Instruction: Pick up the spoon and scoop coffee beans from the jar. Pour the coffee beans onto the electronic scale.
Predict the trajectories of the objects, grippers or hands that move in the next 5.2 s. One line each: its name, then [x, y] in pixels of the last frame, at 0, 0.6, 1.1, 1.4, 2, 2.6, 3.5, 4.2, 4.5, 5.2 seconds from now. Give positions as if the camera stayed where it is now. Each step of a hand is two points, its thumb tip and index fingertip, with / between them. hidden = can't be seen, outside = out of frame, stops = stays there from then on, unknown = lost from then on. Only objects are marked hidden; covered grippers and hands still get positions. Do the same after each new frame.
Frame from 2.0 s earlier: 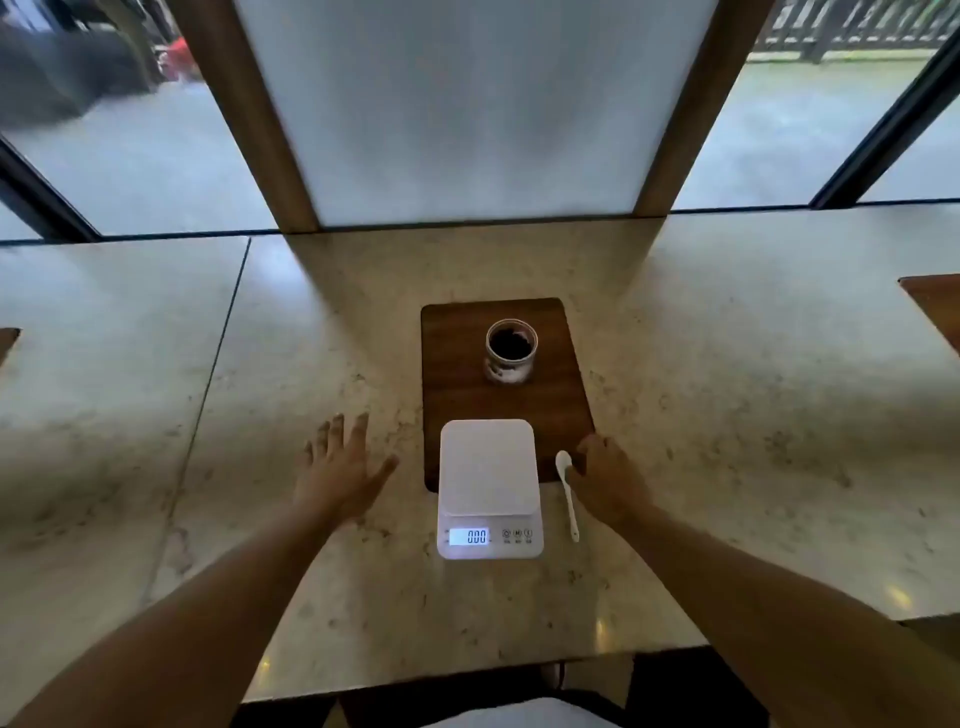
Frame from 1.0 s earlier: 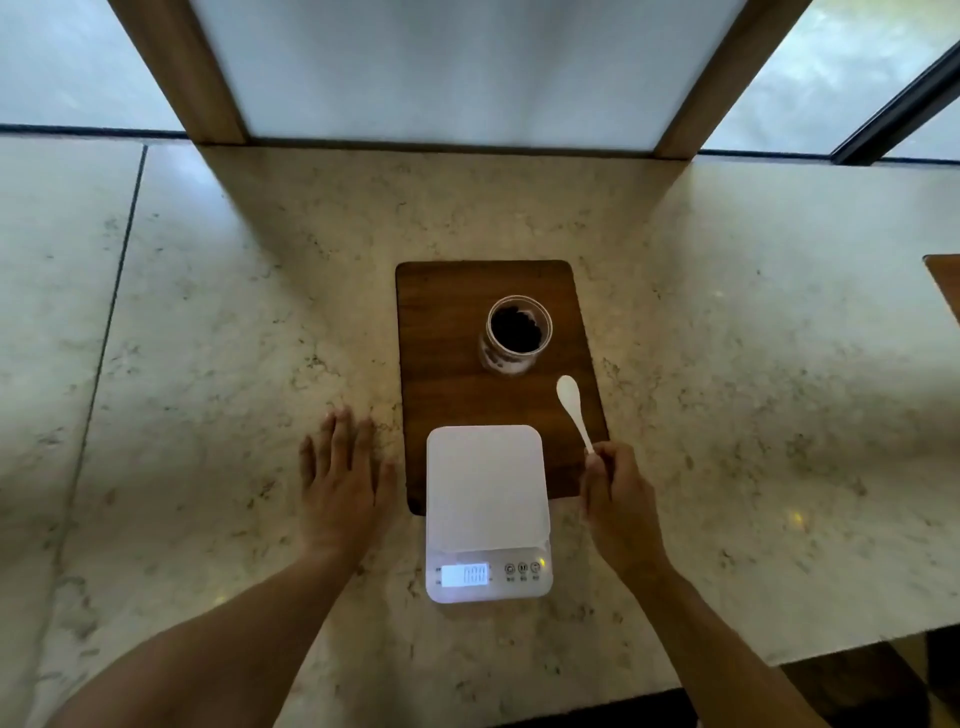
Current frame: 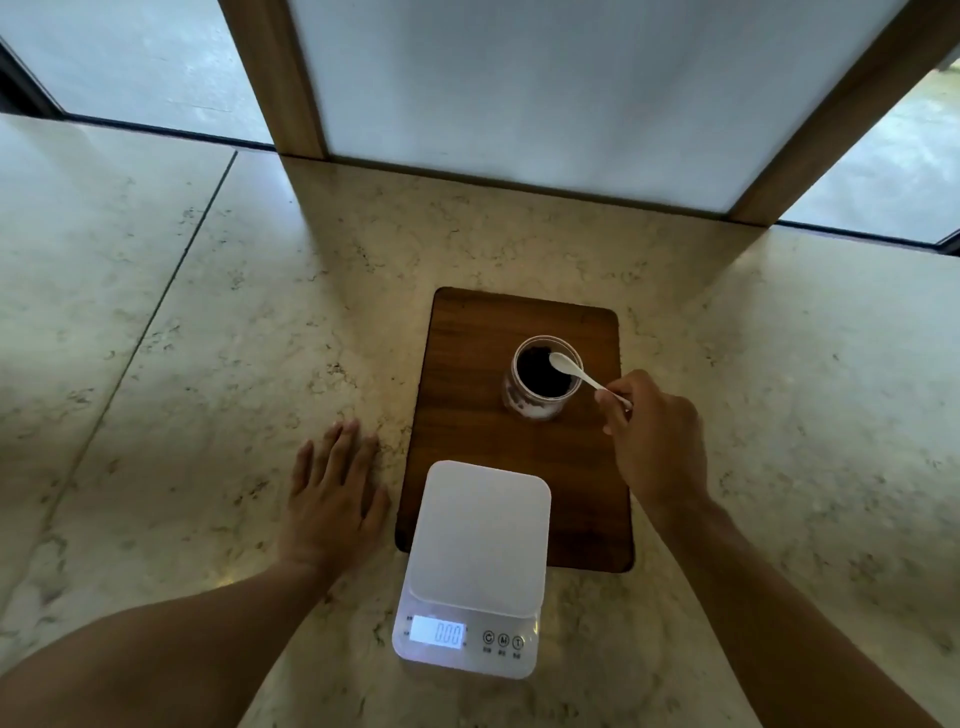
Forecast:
white plastic spoon: [586, 378] [570, 373] [567, 378] [567, 381] [568, 380] [567, 378] [572, 384] [527, 537] [528, 548] [524, 523]
spoonful of coffee beans: hidden hidden hidden hidden hidden [537, 364] [541, 366] [491, 521] [491, 531] [488, 555]
right hand: [600, 390]/[609, 391] [590, 368]/[599, 380] [596, 369]/[591, 389] [595, 376]/[580, 392] [595, 385]/[583, 394] [599, 385]/[585, 395] [617, 392]/[598, 410] [571, 543]/[558, 565] [567, 558]/[553, 564] [570, 546]/[561, 539]

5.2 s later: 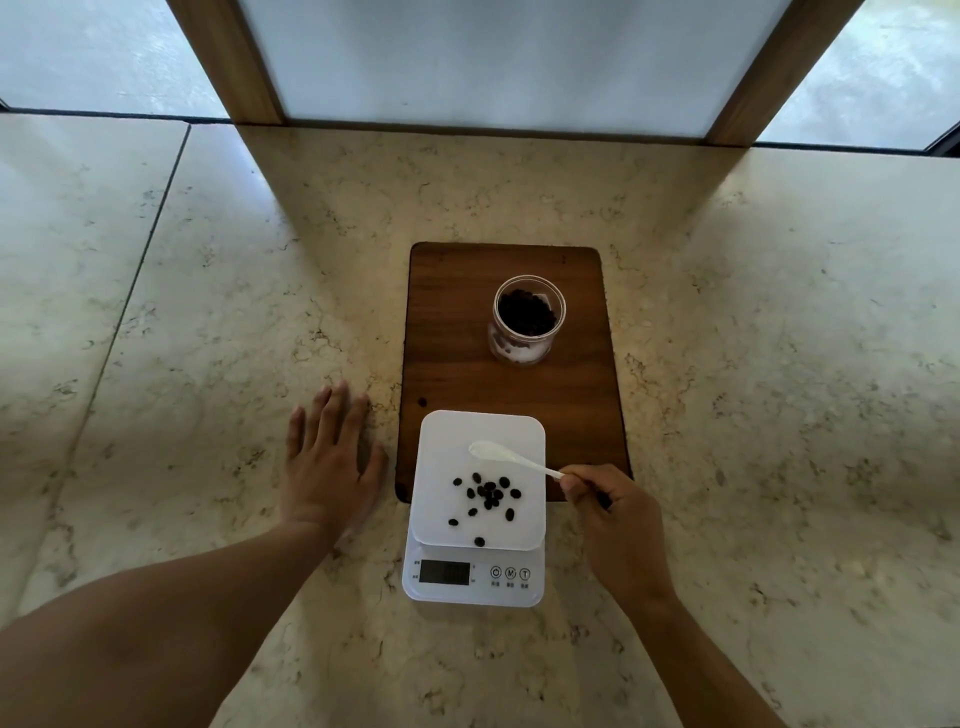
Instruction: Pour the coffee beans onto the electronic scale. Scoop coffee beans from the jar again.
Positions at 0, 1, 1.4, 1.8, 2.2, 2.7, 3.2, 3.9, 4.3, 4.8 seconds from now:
white plastic spoon: [521, 461] [543, 299] [544, 311] [553, 316] [549, 319] [547, 320] [548, 319] [550, 318] stops
right hand: [568, 478]/[558, 472] [571, 312]/[571, 320] [577, 307]/[576, 319] [580, 296]/[577, 317] [581, 310]/[579, 328] [578, 296]/[567, 304] [572, 313]/[568, 325] [582, 313]/[570, 323] [583, 323]/[578, 320] [598, 308]/[579, 321]

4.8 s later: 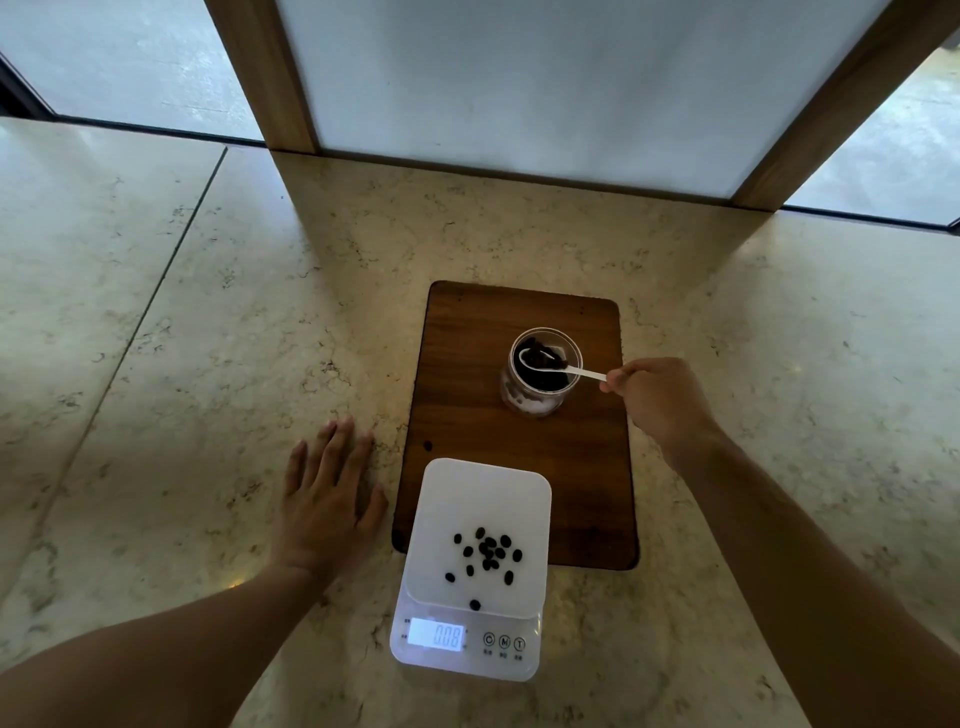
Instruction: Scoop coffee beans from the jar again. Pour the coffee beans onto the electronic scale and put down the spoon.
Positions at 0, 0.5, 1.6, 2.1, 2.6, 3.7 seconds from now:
white plastic spoon: [571, 371] [561, 421] [524, 522] [553, 511] [592, 544] [589, 592]
spoonful of coffee beans: [540, 359] [528, 411] [489, 525] stops
right hand: [616, 368]/[596, 379] [609, 416]/[597, 436] [572, 542]/[563, 533] [597, 548]/[585, 543] [619, 595]/[608, 597] [591, 633]/[591, 639]

